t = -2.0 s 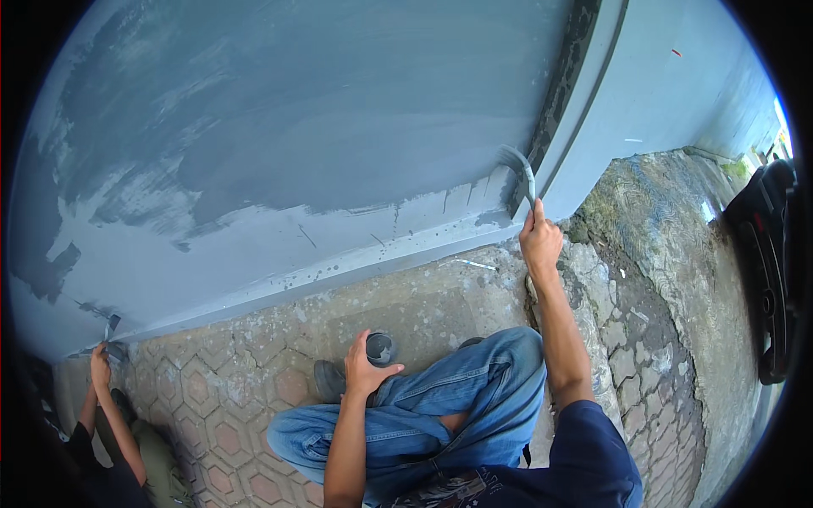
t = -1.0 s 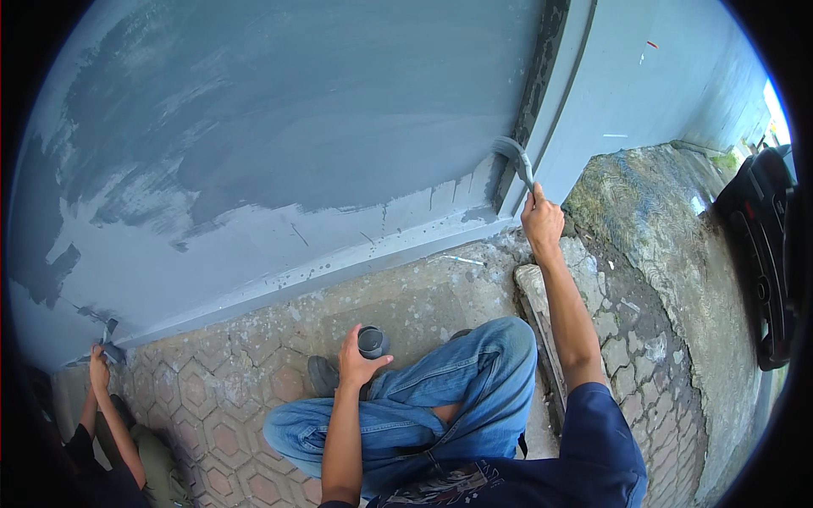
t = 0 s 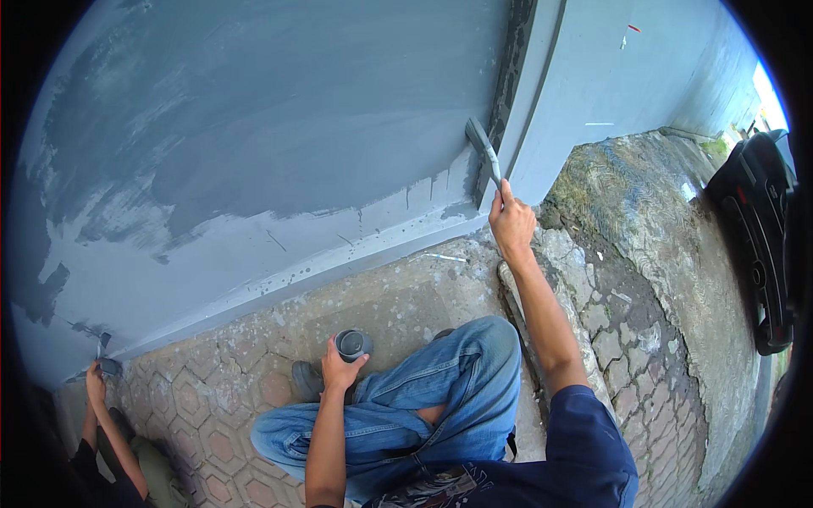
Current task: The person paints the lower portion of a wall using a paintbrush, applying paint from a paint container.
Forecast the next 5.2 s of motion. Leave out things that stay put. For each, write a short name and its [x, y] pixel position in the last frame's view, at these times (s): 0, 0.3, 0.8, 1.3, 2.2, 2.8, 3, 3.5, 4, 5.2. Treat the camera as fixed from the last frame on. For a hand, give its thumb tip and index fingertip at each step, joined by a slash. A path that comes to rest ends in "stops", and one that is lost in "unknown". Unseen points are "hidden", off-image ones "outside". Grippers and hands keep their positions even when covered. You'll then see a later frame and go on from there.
gray paintbrush: [489, 155] [476, 198] [483, 163] [478, 201] [486, 159] [477, 212] [499, 162] [472, 211] [488, 217] [482, 217]
right hand: [498, 193]/[503, 180] [479, 226]/[483, 216] [492, 186]/[495, 178] [484, 227]/[488, 215] [497, 199]/[501, 185] [490, 229]/[491, 224] [509, 188]/[511, 175] [478, 232]/[480, 225] [496, 230]/[498, 226] [480, 233]/[483, 232]

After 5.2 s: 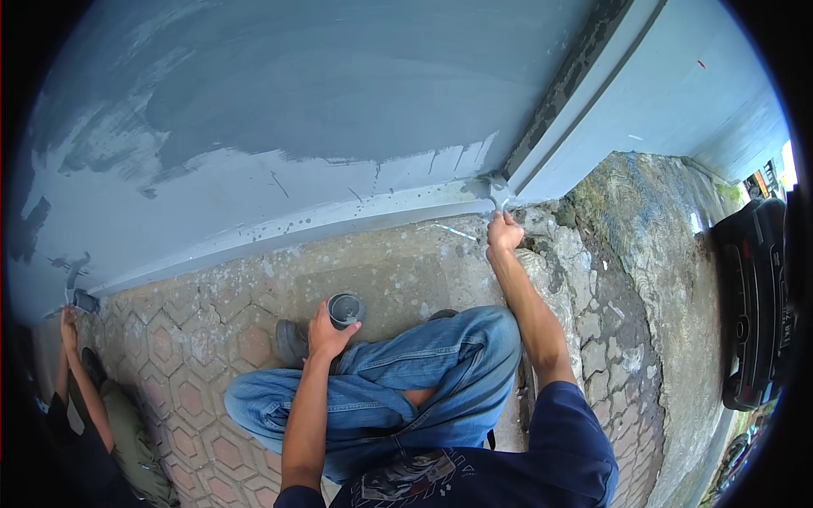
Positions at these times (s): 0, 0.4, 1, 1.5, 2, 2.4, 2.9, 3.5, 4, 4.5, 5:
gray paintbrush: [499, 197] [502, 198] [472, 201] [461, 199] [497, 195] [489, 197] [470, 198] [460, 198] [504, 197] [478, 195] [499, 198]
right hand: [494, 213]/[497, 212] [497, 216]/[502, 216] [481, 219]/[483, 215] [468, 218]/[472, 214] [496, 211]/[499, 210] [490, 218]/[492, 216] [478, 217]/[479, 213] [471, 215]/[473, 212] [503, 214]/[506, 212] [485, 217]/[488, 214] [503, 217]/[505, 216]

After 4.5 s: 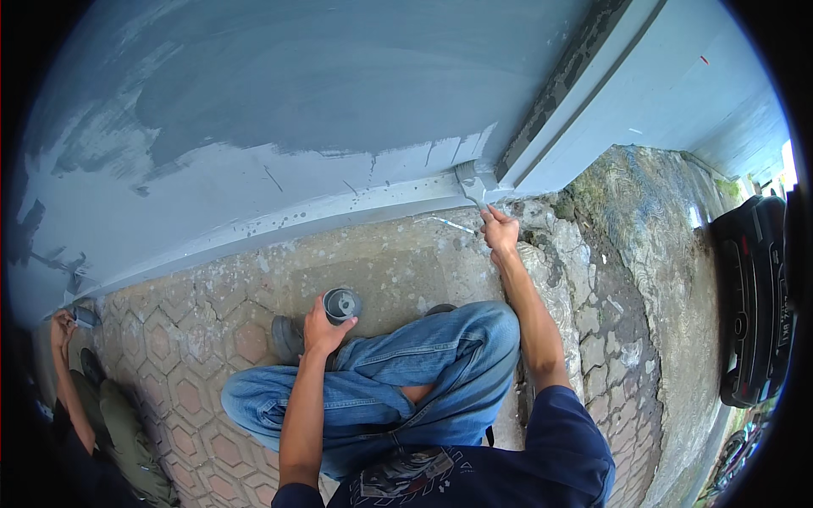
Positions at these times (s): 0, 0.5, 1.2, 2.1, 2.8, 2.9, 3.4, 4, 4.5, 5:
gray paintbrush: [474, 188] [496, 192] [500, 193] [443, 196] [454, 200] [452, 209] [437, 250] [432, 251] [428, 248] [417, 253]
left hand: [352, 321]/[325, 293] [352, 322]/[325, 294] [356, 319]/[327, 292] [359, 319]/[328, 292] [362, 319]/[330, 293] [364, 318]/[331, 292] [367, 319]/[328, 286] [362, 331]/[330, 289] [362, 328]/[330, 288] [359, 336]/[327, 295]
right hand: [481, 211]/[485, 207] [500, 211]/[501, 209] [500, 210]/[500, 208] [461, 211]/[467, 204] [467, 224]/[474, 212] [470, 233]/[477, 219] [458, 267]/[463, 258] [456, 277]/[459, 266] [451, 273]/[454, 262] [445, 283]/[447, 270]

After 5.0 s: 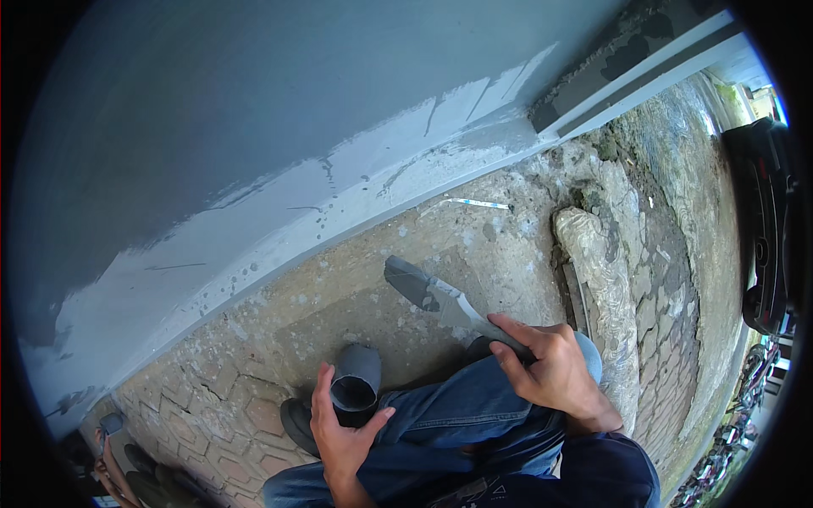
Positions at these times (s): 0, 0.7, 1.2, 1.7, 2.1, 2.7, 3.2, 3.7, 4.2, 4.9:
gray paintbrush: [447, 300] [456, 290] [449, 302] [444, 305] [450, 285] [490, 166] [497, 195] [610, 197] [599, 183] [560, 162]
right hand: [502, 348]/[500, 319] [505, 349]/[505, 313] [502, 361]/[500, 318] [501, 365]/[499, 322] [507, 348]/[503, 305] [533, 196]/[523, 195] [526, 240]/[519, 217] [608, 226]/[608, 215] [597, 217]/[600, 209] [577, 196]/[578, 187]

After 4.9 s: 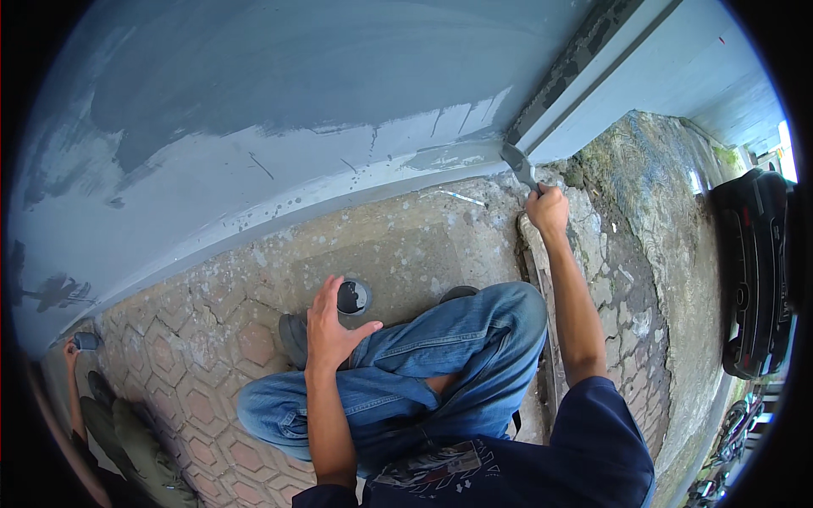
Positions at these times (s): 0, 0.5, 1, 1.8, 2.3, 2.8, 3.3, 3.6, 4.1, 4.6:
gray paintbrush: [522, 169] [602, 216] [684, 379] [675, 417] [655, 413] [669, 401] [682, 387] [676, 385] [666, 383] [650, 399]
left hand: [376, 324]/[339, 278] [370, 327]/[332, 280] [359, 316]/[327, 273] [342, 307]/[312, 271] unknown
right hand: [533, 192]/[536, 188] [610, 253]/[614, 248] [679, 392]/[681, 392] [669, 423]/[664, 433] [662, 414]/[656, 426] [666, 407]/[661, 419] [665, 400]/[663, 409] [668, 394]/[666, 404] [662, 393]/[660, 406] [652, 406]/[650, 418]

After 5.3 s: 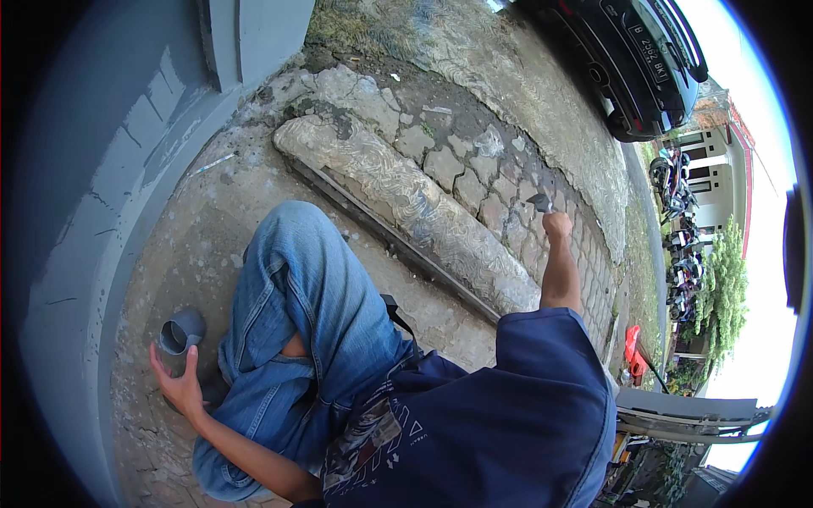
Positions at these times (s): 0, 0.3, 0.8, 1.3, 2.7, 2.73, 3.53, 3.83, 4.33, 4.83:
gray paintbrush: [544, 206] [556, 191] [537, 193] [548, 186] [525, 134] [527, 134] [442, 50] [387, 29] [251, 127] [170, 151]
left hand: [188, 350]/[150, 342] [188, 348]/[152, 339] [190, 349]/[152, 340] [190, 349]/[153, 339] [189, 347]/[152, 338] [189, 346]/[152, 337] [188, 347]/[149, 336] [190, 345]/[150, 335] [205, 345]/[158, 337] [211, 348]/[159, 344]
right hand: [551, 209]/[556, 222] [548, 203]/[552, 214] [541, 201]/[544, 211] [544, 197]/[543, 210] [526, 151]/[527, 154] [526, 149]/[526, 153] [449, 55]/[451, 66] [405, 32]/[407, 40] [278, 123]/[296, 112] [195, 147]/[207, 141]

